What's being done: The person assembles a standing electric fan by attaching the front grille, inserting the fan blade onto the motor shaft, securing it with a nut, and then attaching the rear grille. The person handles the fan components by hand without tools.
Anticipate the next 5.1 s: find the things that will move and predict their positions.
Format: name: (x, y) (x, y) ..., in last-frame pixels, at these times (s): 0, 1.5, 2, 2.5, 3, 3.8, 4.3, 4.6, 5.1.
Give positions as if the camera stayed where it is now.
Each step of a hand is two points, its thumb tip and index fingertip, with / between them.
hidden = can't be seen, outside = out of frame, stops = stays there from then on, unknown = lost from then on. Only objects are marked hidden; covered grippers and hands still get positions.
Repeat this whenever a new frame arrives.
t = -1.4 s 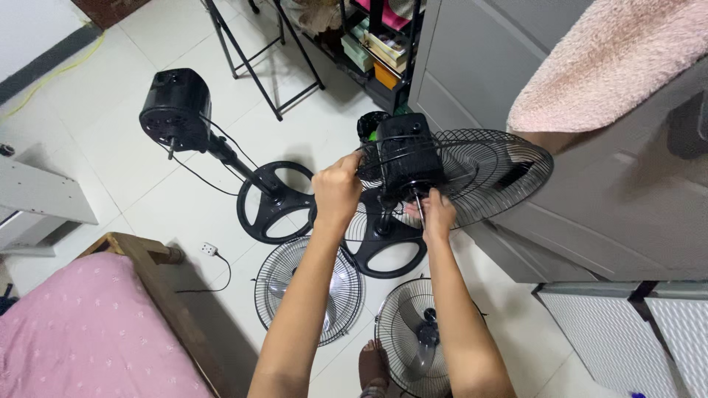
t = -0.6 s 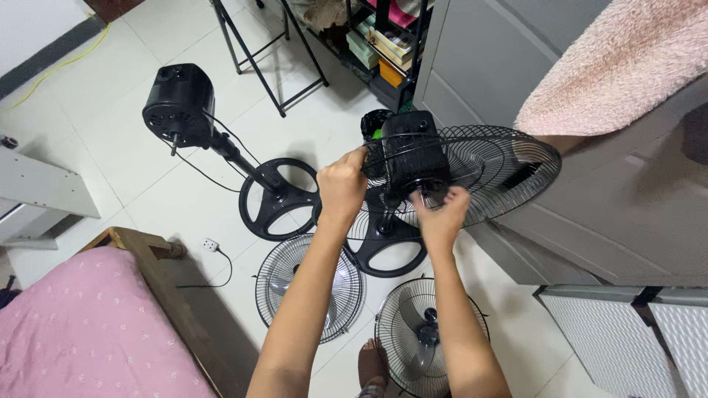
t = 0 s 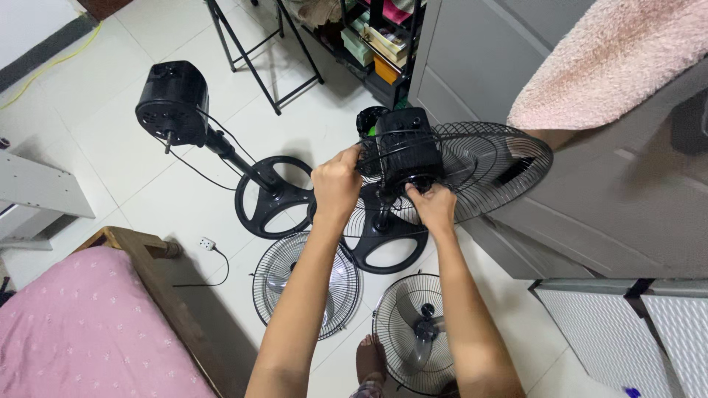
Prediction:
black wire rear fan grille: (442, 179) (465, 260) (451, 239) (453, 234) (459, 232) (452, 231) (452, 234) (449, 225) (452, 228)
black grille lock ring: (418, 185) (434, 239) (433, 229) (431, 223) (426, 225) (429, 227) (426, 227) (429, 225) (433, 225)
left hand: (347, 166)/(358, 148) (380, 264)/(384, 243) (354, 240)/(371, 215) (373, 225)/(375, 206) (367, 224)/(374, 203) (353, 220)/(377, 195) (360, 219)/(369, 191) (341, 224)/(350, 200) (345, 221)/(361, 199)
right hand: (407, 188)/(422, 198) (444, 243)/(430, 259) (429, 237)/(450, 232) (425, 231)/(445, 232) (448, 223)/(420, 234) (417, 232)/(446, 232) (414, 237)/(443, 237) (416, 232)/(444, 230) (428, 231)/(449, 225)

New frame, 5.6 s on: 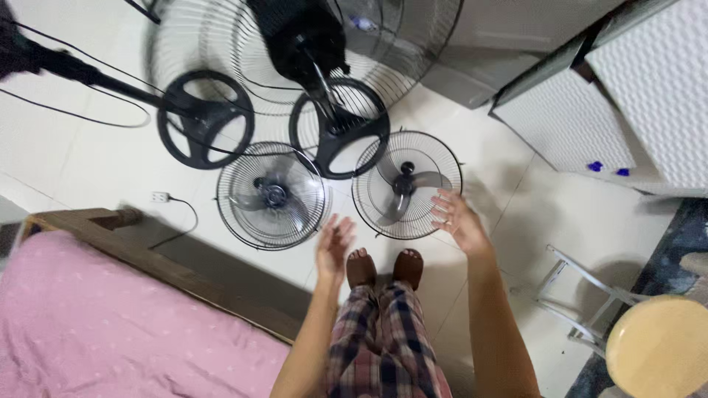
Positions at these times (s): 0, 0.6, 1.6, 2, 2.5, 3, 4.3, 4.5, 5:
black wire rear fan grille: (304, 50) (304, 50) (304, 50) (304, 50) (304, 50) (304, 50) (304, 50) (304, 50) (290, 31)
translucent grey fan blade: (404, 186) (393, 181) (410, 187) (384, 164) (331, 124) (331, 115) (328, 105) (318, 99) (309, 97)
left hand: (331, 227)/(337, 215) (362, 197)/(370, 194) (376, 202)/(368, 192) (338, 193)/(327, 179) (279, 150)/(270, 138) (279, 137)/(273, 129) (241, 136)/(209, 131) (226, 127)/(128, 124) (225, 122)/(142, 121)
right hand: (454, 190)/(438, 191) (404, 195)/(403, 196) (432, 206)/(431, 198) (415, 183)/(410, 171) (358, 144)/(355, 133) (351, 133)/(350, 124) (310, 128)/(335, 82) (301, 125)/(325, 76) (293, 122)/(329, 93)

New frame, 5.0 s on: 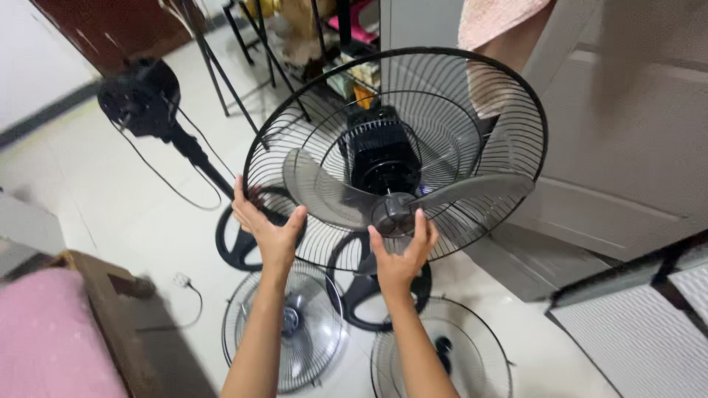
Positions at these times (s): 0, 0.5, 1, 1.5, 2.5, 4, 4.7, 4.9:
black wire rear fan grille: (394, 158) (397, 164) (405, 169) (403, 183) (393, 190) (398, 192) (413, 187) (413, 187)
translucent grey fan blade: (394, 214) (397, 217) (395, 223) (406, 236) (398, 232) (403, 215) (422, 240) (439, 273)
left hand: (308, 208)/(238, 182) (308, 228)/(248, 199) (297, 224)/(243, 190) (264, 237)/(233, 192) (257, 234)/(229, 194) (264, 230)/(246, 192) (375, 229)/(383, 221) (392, 208)/(400, 209)
right hand: (370, 232)/(419, 215) (380, 238)/(414, 209) (375, 239)/(413, 215) (380, 247)/(431, 227) (372, 248)/(427, 231) (378, 227)/(426, 205) (398, 252)/(446, 239) (417, 285)/(465, 275)

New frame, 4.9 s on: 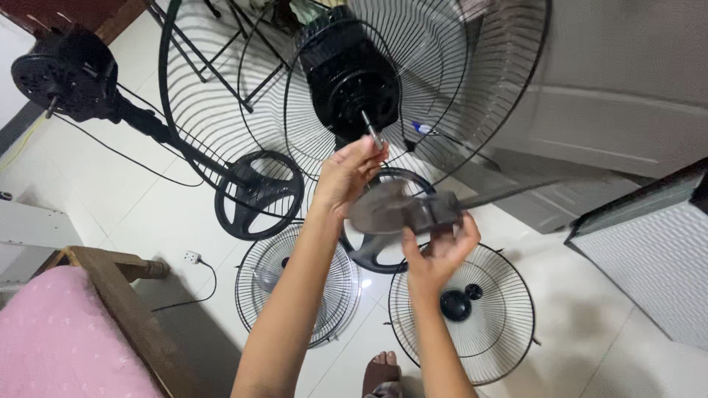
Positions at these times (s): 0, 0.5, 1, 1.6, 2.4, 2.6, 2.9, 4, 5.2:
translucent grey fan blade: (431, 211) (422, 166) (389, 161) (382, 160) (382, 151) (381, 145) (390, 131) (363, 172) (363, 172)
black blade cap nut: (473, 292) (473, 292) (473, 292) (473, 292) (473, 292) (473, 292) (473, 292) (470, 291) (430, 279)
left hand: (364, 140)/(377, 140) (374, 152)/(388, 152) (377, 156)/(389, 142) (369, 153)/(384, 142) (359, 136)/(381, 129) (351, 134)/(372, 129) (341, 183)/(347, 171) (399, 297)/(410, 295) (408, 271)/(418, 278)
right hand: (405, 229)/(464, 209) (397, 192)/(459, 149) (368, 184)/(417, 136) (363, 183)/(412, 138) (361, 172)/(410, 131) (359, 166)/(408, 123) (362, 156)/(413, 113) (457, 308)/(467, 295) (409, 296)/(444, 259)

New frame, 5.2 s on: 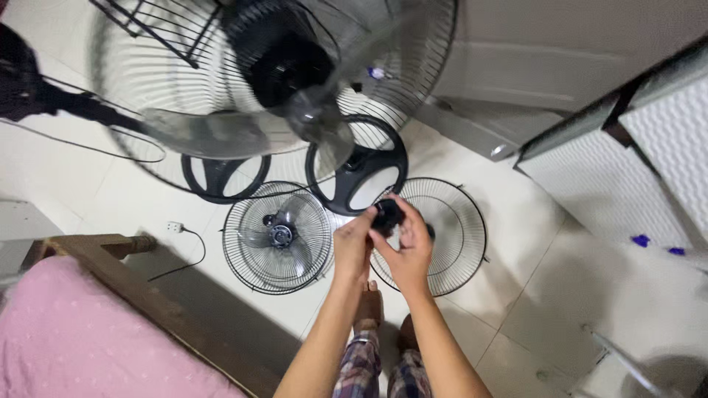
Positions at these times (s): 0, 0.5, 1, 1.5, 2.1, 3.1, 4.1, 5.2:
translucent grey fan blade: (311, 113) (324, 117) (324, 117) (321, 119) (323, 121) (316, 113) stops
black blade cap nut: (385, 214) (317, 128) (308, 123) (296, 124) (313, 131) (302, 121) (284, 119) (302, 133)
left hand: (369, 211)/(379, 215) (282, 155)/(266, 145) (279, 146)/(279, 140) (281, 148)/(278, 139) (280, 150)/(281, 145) (315, 148)/(310, 141) (311, 152)/(311, 143) (305, 150)/(309, 142)
right hand: (369, 232)/(395, 195) (329, 159)/(354, 122) (323, 153)/(345, 117) (316, 150)/(334, 120) (348, 120)/(342, 163) (346, 107)/(333, 156) (313, 147)/(318, 123) (326, 159)/(343, 135)

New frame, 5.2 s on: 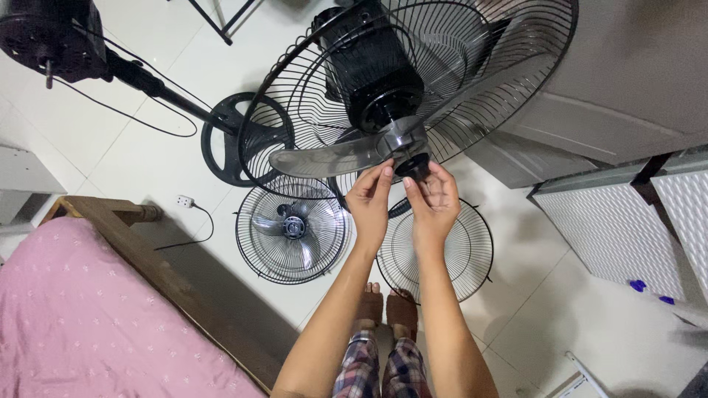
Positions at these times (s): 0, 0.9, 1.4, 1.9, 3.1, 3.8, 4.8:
left hand: (389, 171)/(391, 163) (390, 173)/(390, 163) (397, 169)/(393, 160) (392, 168)/(394, 163) (394, 166)/(392, 159) (396, 154)/(387, 125) (413, 148)/(408, 120)
right hand: (408, 183)/(428, 163) (401, 169)/(424, 155) (402, 174)/(421, 158) (409, 184)/(430, 167) (402, 177)/(418, 155) (402, 172)/(426, 156) (413, 181)/(434, 166)

